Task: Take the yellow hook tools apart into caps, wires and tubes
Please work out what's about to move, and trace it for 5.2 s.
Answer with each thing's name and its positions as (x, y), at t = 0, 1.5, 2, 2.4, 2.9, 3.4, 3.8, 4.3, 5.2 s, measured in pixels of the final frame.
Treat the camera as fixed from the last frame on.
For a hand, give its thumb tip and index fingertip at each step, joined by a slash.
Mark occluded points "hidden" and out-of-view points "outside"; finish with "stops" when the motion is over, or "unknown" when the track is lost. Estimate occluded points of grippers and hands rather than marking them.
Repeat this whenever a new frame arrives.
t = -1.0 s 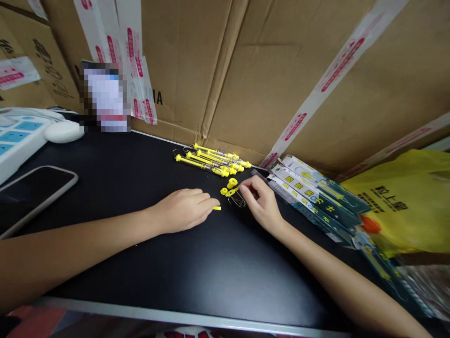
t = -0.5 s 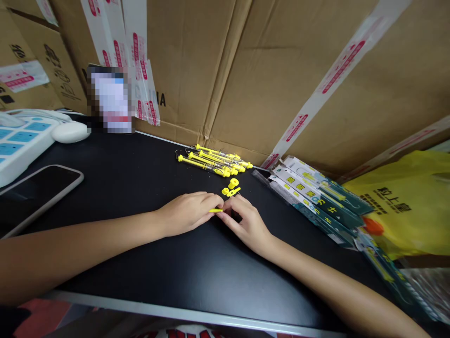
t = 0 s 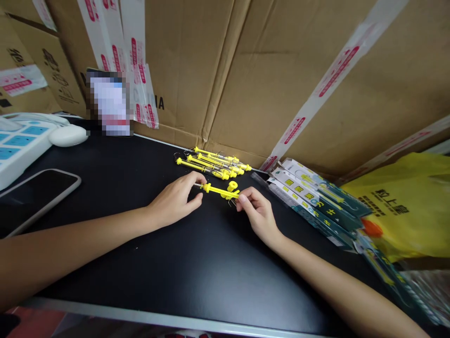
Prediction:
thin yellow hook tool tube: (218, 191) (207, 190) (220, 206) (262, 188) (265, 191) (269, 194) stops
yellow hook tool with wire loop: (202, 168) (202, 168) (202, 168) (202, 168) (202, 168) (202, 168) (197, 166) (197, 198) (195, 206)
yellow end cap: hidden hidden hidden hidden hidden hidden hidden (233, 203) (226, 215)
left hand: (200, 195)/(207, 186) (204, 178)/(194, 182) (213, 198)/(210, 192) (205, 186)/(207, 181) (207, 188)/(212, 184) (214, 178)/(215, 172) (210, 176)/(213, 168) (215, 204)/(220, 198) (218, 220)/(216, 207)
right hand: (238, 196)/(239, 206) (229, 202)/(222, 192) (224, 212)/(225, 211) (267, 189)/(271, 192) (252, 196)/(260, 196) (218, 235)/(222, 235) (173, 262)/(169, 216) unknown

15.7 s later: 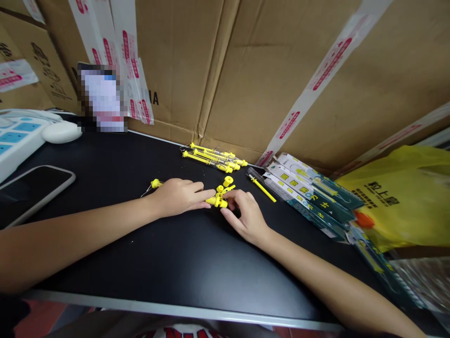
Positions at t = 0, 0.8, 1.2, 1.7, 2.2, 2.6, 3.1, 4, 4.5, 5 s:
yellow hook tool with wire loop: (189, 194) (187, 192) (186, 193) (185, 193) (188, 193) (190, 191) (186, 192) (190, 202) (187, 204) (187, 203)
yellow end cap: (220, 202) (216, 196) (216, 198) (215, 198) (217, 197) (218, 192) (217, 189) (221, 205) stops
left hand: (210, 206)/(212, 193) (209, 202)/(209, 189) (209, 203)/(201, 193) (209, 202)/(203, 193) (210, 202)/(207, 192) (209, 196)/(214, 184) (207, 194)/(211, 185) (215, 207)/(206, 205) (217, 210)/(203, 207) (216, 212)/(201, 206)
right hand: (220, 209)/(222, 202) (234, 193)/(233, 185) (214, 182)/(217, 180) (211, 178)/(216, 183) (214, 208)/(219, 196) (211, 202)/(212, 208) (215, 205)/(209, 204) (222, 206)/(216, 199) (222, 204)/(214, 201) (220, 204)/(214, 203)

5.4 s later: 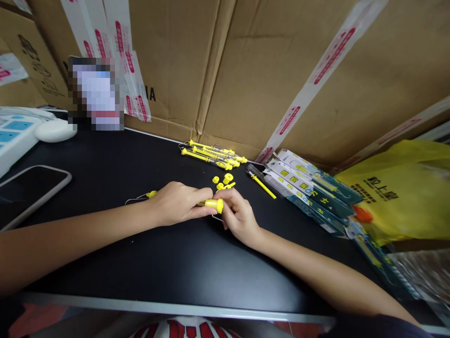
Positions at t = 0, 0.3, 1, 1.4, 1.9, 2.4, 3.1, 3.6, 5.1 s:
yellow hook tool with wire loop: (186, 201) (186, 201) (186, 197) (180, 187) (179, 185) (177, 186) (182, 191) (181, 191) (176, 193)
yellow end cap: (219, 206) (218, 207) (218, 200) (211, 186) (210, 183) (211, 183) (216, 194) (216, 194) (216, 185)
bent metal wire: (218, 218) (219, 219) (223, 212) (220, 202) (201, 183) stops
left hand: (214, 209)/(201, 203) (213, 210)/(202, 207) (219, 207)/(207, 199) (207, 190)/(201, 186) (203, 188)/(201, 182) (202, 188)/(203, 181) (205, 199)/(210, 190) (201, 196)/(208, 190) (200, 201)/(205, 198)
right hand: (220, 202)/(213, 201) (220, 206)/(212, 203) (220, 194)/(217, 195) (222, 192)/(220, 188) (214, 198)/(213, 196) (210, 210)/(202, 199) (213, 201)/(215, 190) (214, 200)/(216, 191) (218, 188)/(211, 178)

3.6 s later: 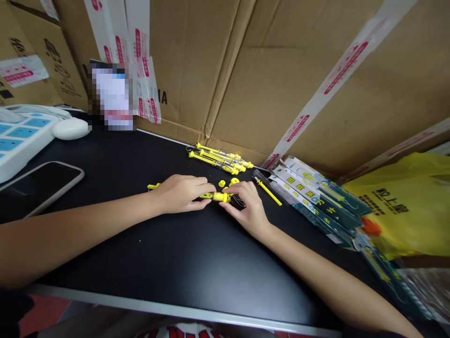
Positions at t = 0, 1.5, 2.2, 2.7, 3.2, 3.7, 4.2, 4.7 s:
yellow end cap: (223, 197) (223, 188) stops
right hand: (221, 203)/(223, 194) (224, 191)/(218, 181) (224, 205)/(223, 202) (222, 204)/(221, 203) (227, 203)/(229, 205) (225, 206)/(226, 205) (225, 208)/(226, 206) (220, 205)/(221, 203)

